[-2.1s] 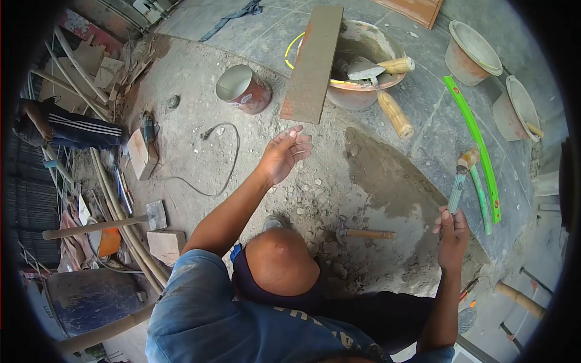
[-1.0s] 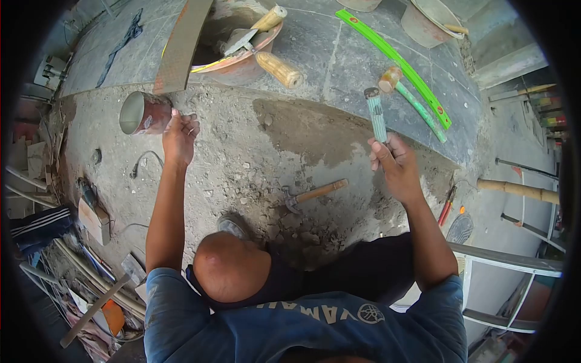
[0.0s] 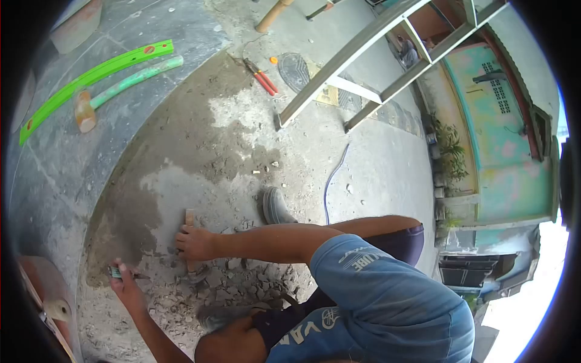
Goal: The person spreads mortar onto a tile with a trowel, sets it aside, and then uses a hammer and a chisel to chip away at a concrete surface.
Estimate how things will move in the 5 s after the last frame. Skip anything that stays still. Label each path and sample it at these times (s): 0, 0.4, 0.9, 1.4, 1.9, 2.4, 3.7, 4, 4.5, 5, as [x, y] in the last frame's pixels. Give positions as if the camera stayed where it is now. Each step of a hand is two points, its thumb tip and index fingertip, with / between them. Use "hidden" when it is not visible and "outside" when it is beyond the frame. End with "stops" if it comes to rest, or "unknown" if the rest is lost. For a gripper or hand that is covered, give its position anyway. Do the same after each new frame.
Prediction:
chisel with teal grip: [122, 273] [130, 216] [135, 189] [123, 192] [122, 190] [118, 189] [119, 191] [123, 189] stops
claw hammer with wooden handle: [191, 245] [218, 240] [186, 183] [161, 189] [154, 179] [145, 169] [148, 205] [161, 189] [217, 82] [200, 84]
left hand: [122, 264]/[121, 260] [141, 211]/[132, 215] [139, 190]/[131, 193] [127, 190]/[122, 192] [124, 189]/[120, 190] [122, 188]/[117, 188] [124, 186]/[118, 187] [128, 187]/[120, 186] stops
right hand: [191, 255]/[187, 254] [218, 247]/[223, 243] [179, 211]/[178, 207] [153, 217]/[163, 219] [144, 206]/[155, 211] [134, 206]/[150, 215] [151, 215]/[163, 222] [154, 218]/[169, 226] [148, 143]/[147, 163] [151, 133]/[157, 158]

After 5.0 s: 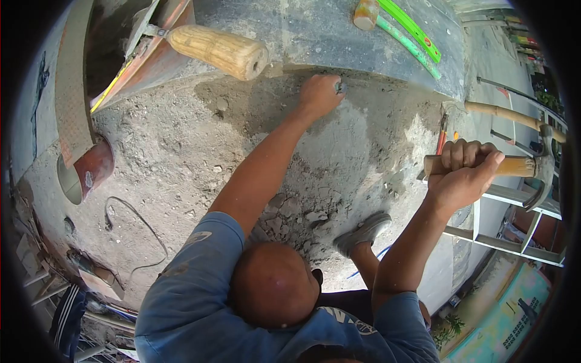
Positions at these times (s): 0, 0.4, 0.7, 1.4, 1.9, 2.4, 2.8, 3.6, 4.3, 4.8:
chisel with teal grip: [339, 88] [337, 89] [338, 106] [331, 86] [329, 87] stops
claw hammer with wooden handle: [510, 166] [425, 129] [445, 171] [388, 122] [417, 124] [447, 127] [384, 133] [383, 133] [448, 133] [468, 129]
left hand: [344, 93]/[336, 86] [343, 97]/[336, 90] [339, 110]/[335, 100] [339, 89]/[330, 84] [340, 91]/[329, 88] [338, 94]/[326, 91] [339, 92]/[326, 90] [339, 90]/[324, 89] [333, 89]/[323, 87] [334, 89]/[322, 86]
right hand: [491, 152]/[470, 152] [410, 137]/[398, 149] [438, 170]/[418, 167] [384, 133]/[372, 143] [410, 133]/[396, 145] [436, 139]/[414, 147] [381, 140]/[367, 151] [376, 140]/[368, 153] [434, 143]/[417, 153] [448, 137]/[430, 148]

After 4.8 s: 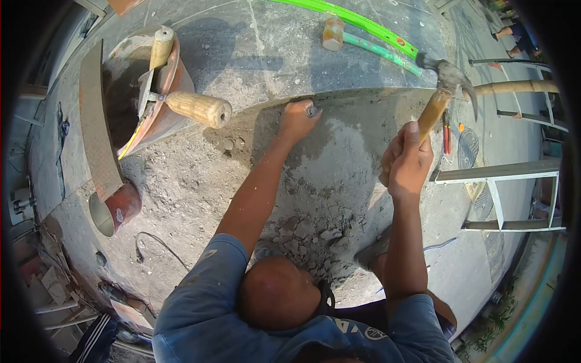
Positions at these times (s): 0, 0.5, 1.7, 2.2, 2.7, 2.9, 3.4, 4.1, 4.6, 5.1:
claw hammer with wooden handle: [432, 113] [433, 113] [381, 147] [333, 142] [334, 150] [436, 129] [466, 131] [336, 149] [335, 155] [335, 155]
right hand: [413, 128]/[400, 144] [410, 128]/[402, 148] [359, 154]/[355, 165] [349, 149]/[345, 163] [339, 155]/[335, 167] [412, 135]/[399, 151] [441, 129]/[426, 143] [349, 160]/[343, 171] [343, 160]/[336, 170] [337, 158]/[335, 171]

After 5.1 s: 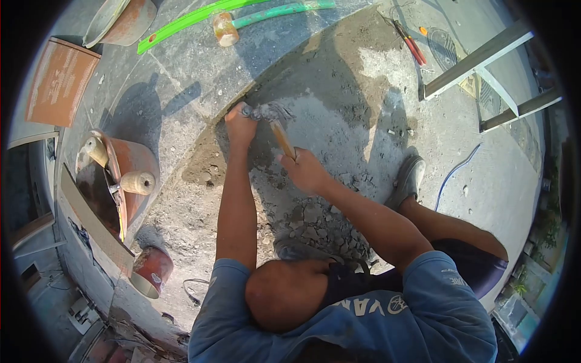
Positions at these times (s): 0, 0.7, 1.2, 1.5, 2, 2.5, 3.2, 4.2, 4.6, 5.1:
chisel with teal grip: [246, 112] [251, 110] [240, 128] [258, 126] [274, 145] [263, 229] [285, 195] [329, 95] [292, 91] [274, 101]
claw hammer with wooden handle: [282, 139] [363, 54] [341, 117] [357, 105] [351, 84] [358, 139] [371, 149] [413, 132] [389, 77] [323, 54]
left hand: [258, 107]/[248, 113] [264, 109]/[254, 112] [263, 112]/[258, 110] [274, 122]/[265, 121] [279, 147]/[270, 146] [269, 233]/[265, 228] [303, 203]/[289, 208] [329, 100]/[328, 90] [294, 95]/[286, 85] [275, 100]/[268, 98]
right hand: [284, 141]/[293, 153] [322, 81]/[319, 102] [331, 139]/[340, 149] [346, 122]/[351, 134] [349, 108]/[351, 117] [366, 149]/[376, 155] [376, 160]/[373, 165] [413, 146]/[414, 150] [372, 94]/[371, 93] [298, 85]/[309, 90]

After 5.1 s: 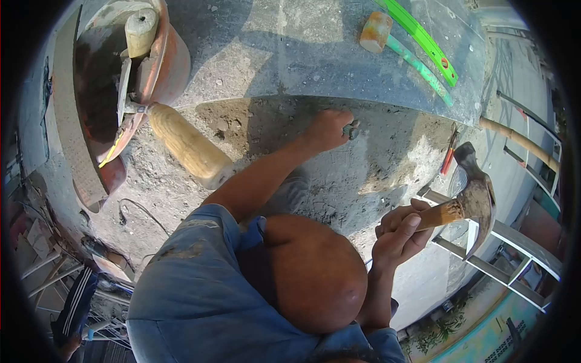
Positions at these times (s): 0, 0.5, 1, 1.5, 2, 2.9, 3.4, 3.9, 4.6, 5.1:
claw hammer with wooden handle: [442, 214] [482, 243] [492, 266] [486, 270] [481, 271] [480, 260] [463, 247] [441, 243] [375, 182] [474, 240]
right hand: [415, 215]/[407, 204] [455, 236]/[440, 223] [477, 249]/[462, 236] [467, 251]/[453, 233] [465, 244]/[449, 232] [458, 235]/[441, 229] [442, 219]/[424, 216] [416, 213]/[403, 212] [365, 189]/[356, 199] [462, 233]/[446, 232]

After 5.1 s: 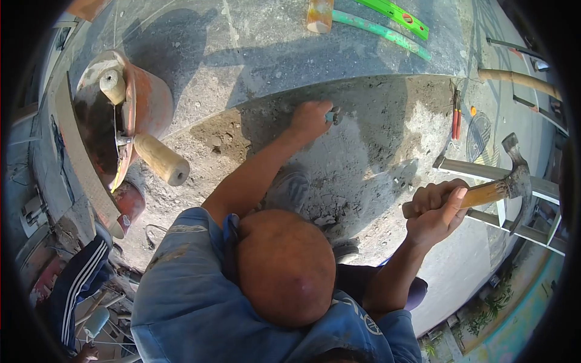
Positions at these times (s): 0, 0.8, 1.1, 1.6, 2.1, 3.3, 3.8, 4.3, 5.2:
chisel with teal grip: [330, 116] [321, 112] [320, 112] [321, 111] [320, 112] [318, 111] [314, 110] [312, 108] [309, 111]
claw hammer with wooden handle: [483, 193] [370, 159] [478, 182] [467, 188] [438, 176] [467, 174] [440, 164] [448, 165] [345, 157]
left hand: [326, 121]/[325, 111] [325, 114]/[318, 110] [327, 109]/[315, 111] [329, 109]/[317, 111] [328, 109]/[317, 111] [319, 114]/[316, 107] [320, 109]/[311, 108] [324, 106]/[309, 107] [320, 107]/[306, 109]
right hand: [465, 189]/[447, 192] [370, 166]/[363, 175] [457, 171]/[435, 182] [438, 167]/[418, 175] [403, 160]/[387, 167] [447, 170]/[433, 171] [415, 164]/[399, 173] [421, 161]/[403, 174] [335, 170]/[332, 179]

